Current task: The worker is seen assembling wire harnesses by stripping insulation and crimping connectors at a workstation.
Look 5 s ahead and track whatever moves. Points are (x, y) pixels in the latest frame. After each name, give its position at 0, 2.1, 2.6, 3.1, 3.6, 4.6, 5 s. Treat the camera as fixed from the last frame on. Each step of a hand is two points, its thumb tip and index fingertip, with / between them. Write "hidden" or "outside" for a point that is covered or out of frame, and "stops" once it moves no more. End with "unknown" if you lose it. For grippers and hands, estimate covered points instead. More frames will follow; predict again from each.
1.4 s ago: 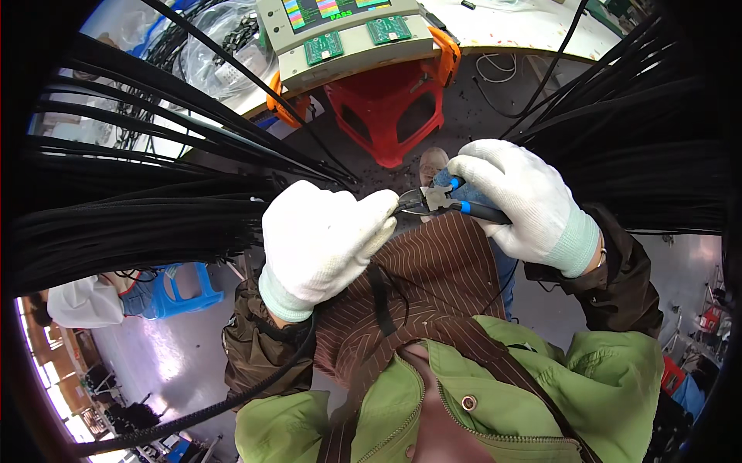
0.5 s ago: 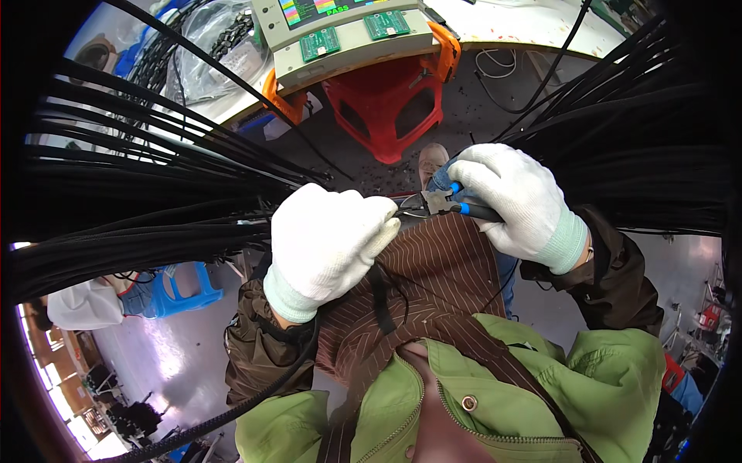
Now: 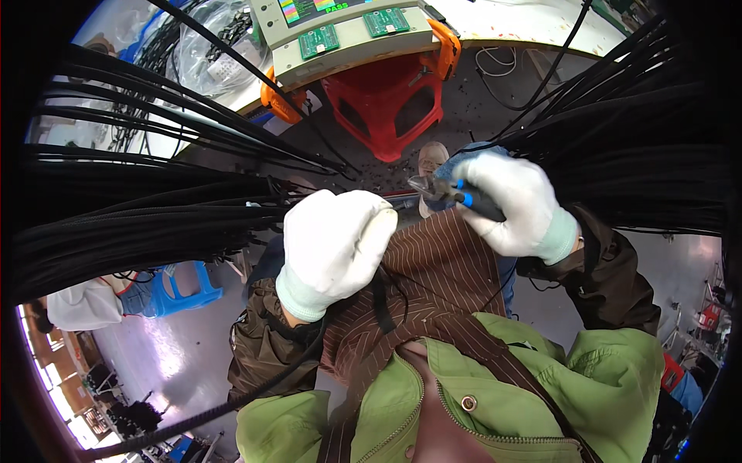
blue and black cutting pliers: (450, 192) (448, 212) (439, 236) (447, 218) (431, 204) (469, 208) (463, 226)
black braided cable: (267, 385) (265, 366) (269, 383) (280, 391) (274, 342) (299, 339) (288, 362)
left hand: (391, 218)/(384, 213) (384, 222)/(382, 231) (385, 233)/(388, 217) (391, 240)/(395, 214) (348, 199)/(372, 216) (406, 234)/(410, 260) (410, 227)/(409, 236)
right hand: (475, 222)/(461, 182) (482, 220)/(470, 184) (445, 277)/(432, 259) (458, 267)/(438, 248) (459, 224)/(446, 161) (501, 223)/(480, 180) (486, 245)/(466, 258)

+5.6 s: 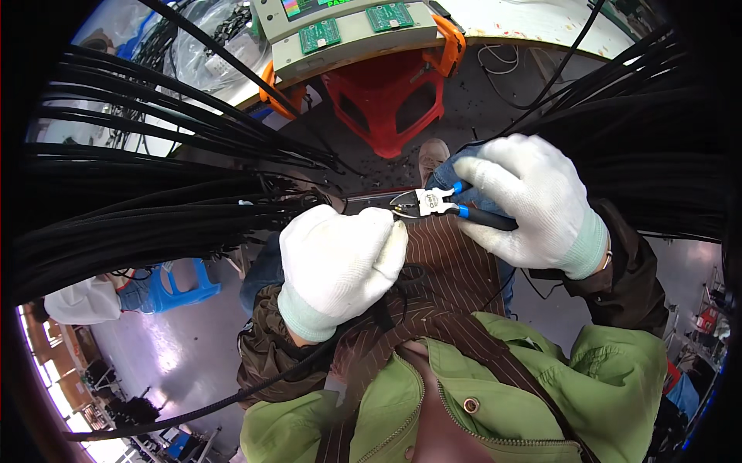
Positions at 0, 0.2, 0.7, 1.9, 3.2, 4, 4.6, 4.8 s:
blue and black cutting pliers: (446, 203) (446, 209) (449, 206) (462, 20) stops
black braided cable: (272, 380) (274, 380) (279, 378) (256, 328) (361, 178) (365, 204) (385, 195) (387, 213)
left hand: (394, 230)/(382, 235) (394, 217)/(380, 228) (384, 221)/(380, 223) (376, 223)/(401, 195) (373, 214)/(352, 148) (345, 207)/(351, 199) (368, 198)/(371, 191) (372, 214)/(378, 204)
right hand: (476, 210)/(469, 168) (475, 254)/(466, 224) (473, 230)/(469, 193) (470, 32)/(482, 11) (388, 200)/(395, 185) (581, 16)/(584, 21) outside outside

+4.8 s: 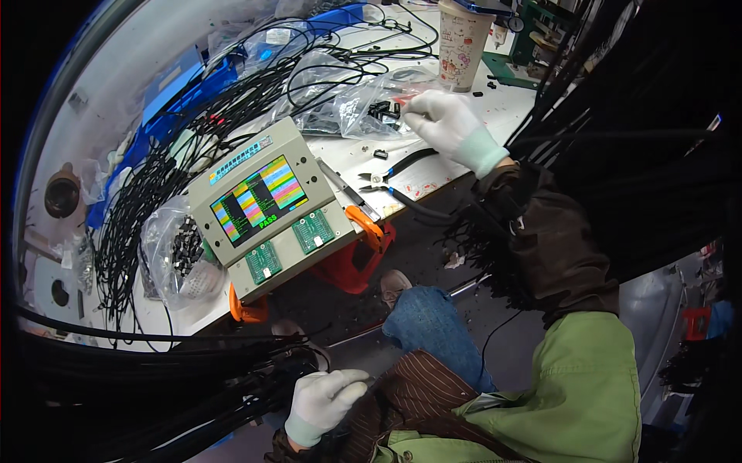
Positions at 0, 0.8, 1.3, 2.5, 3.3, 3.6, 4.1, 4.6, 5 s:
black braided cable: (370, 380) (361, 377) outside outside outside outside outside outside outside
small black connector piece: hidden hidden hidden (367, 405) hidden hidden (362, 388) (366, 396) (363, 378)
left hand: (358, 384)/(360, 374) (353, 385)/(355, 376) (329, 383)/(338, 379) (355, 412)/(356, 405) (359, 414)/(357, 405) (372, 414)/(371, 405) (356, 398)/(353, 389) (365, 403)/(359, 394) (342, 392)/(355, 392)
right hand: (410, 112)/(407, 106) (397, 118)/(395, 114) (360, 325)/(351, 312) (371, 399)/(355, 397) (387, 406)/(373, 406) (383, 407)/(376, 408) (364, 386)/(368, 385) (370, 399)/(369, 390) (369, 378)/(366, 375)

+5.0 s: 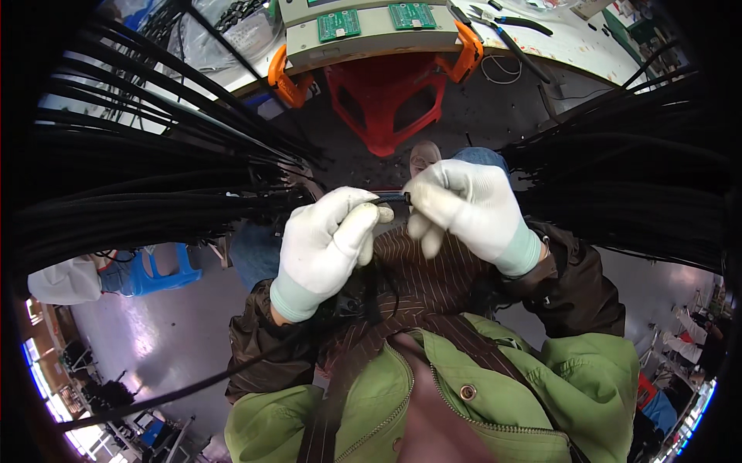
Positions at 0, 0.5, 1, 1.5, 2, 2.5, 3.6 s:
black braided cable: (272, 351) (279, 370) (360, 181) (355, 222) (443, 232) (463, 301) hidden
left hand: (369, 209)/(383, 218) (404, 227)/(404, 213) (274, 173)/(294, 142) (398, 218)/(404, 217) (427, 226)/(431, 218) (467, 323)/(472, 316) unknown
right hand: (417, 199)/(410, 197) (413, 207)/(409, 197) (458, 169)/(451, 175) (412, 217)/(409, 225) (469, 241)/(457, 234) (462, 288)/(455, 288) unknown

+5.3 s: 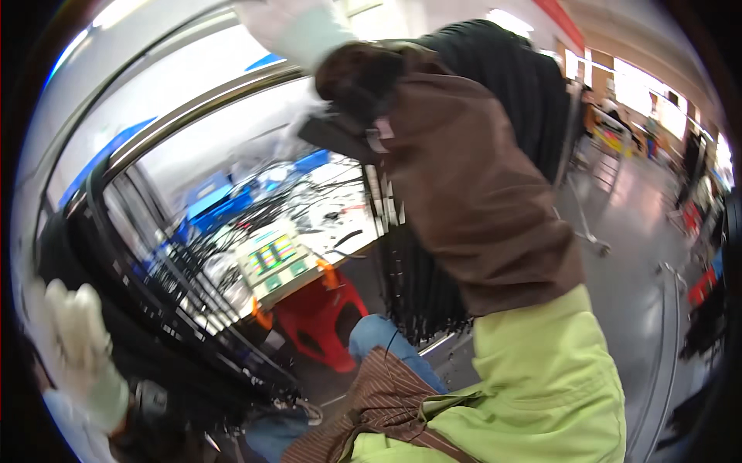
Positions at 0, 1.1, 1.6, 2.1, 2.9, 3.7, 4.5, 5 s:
black braided cable: (122, 72) (81, 243) (48, 180) (122, 216) (303, 329) hidden hidden hidden
left hand: (68, 308)/(56, 270) (38, 187)/(38, 237) unknown
right hand: outside (345, 20)/(354, 7) (215, 70)/(238, 60) (195, 153)/(208, 158) (322, 370)/(320, 360) (430, 275)/(420, 275) (301, 309)/(306, 307) (332, 383)/(336, 390)

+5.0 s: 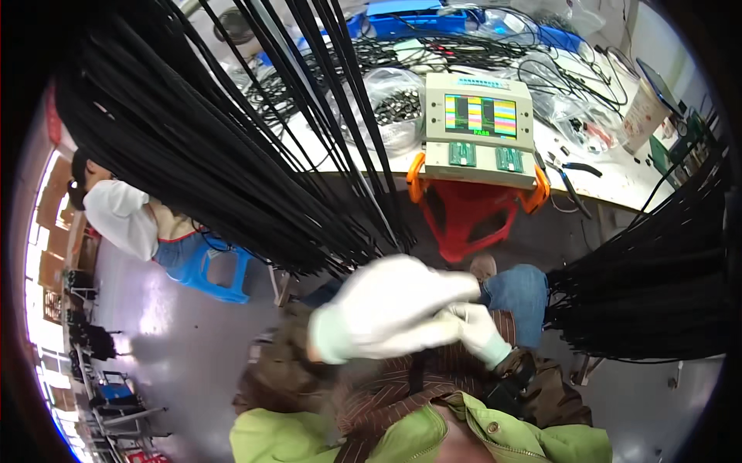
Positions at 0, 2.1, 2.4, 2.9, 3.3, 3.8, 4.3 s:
black braided cable: hidden (286, 225) (265, 246) (458, 145) (420, 204) (418, 154) (391, 164)
left hand: (450, 333)/(465, 296) (30, 191)/(42, 169) unknown
right hand: (442, 316)/(439, 325) (343, 286)/(347, 228) (327, 262)/(330, 242) (500, 143)/(462, 170) (452, 195)/(452, 202) (492, 184)/(480, 188) (476, 304)/(471, 310)

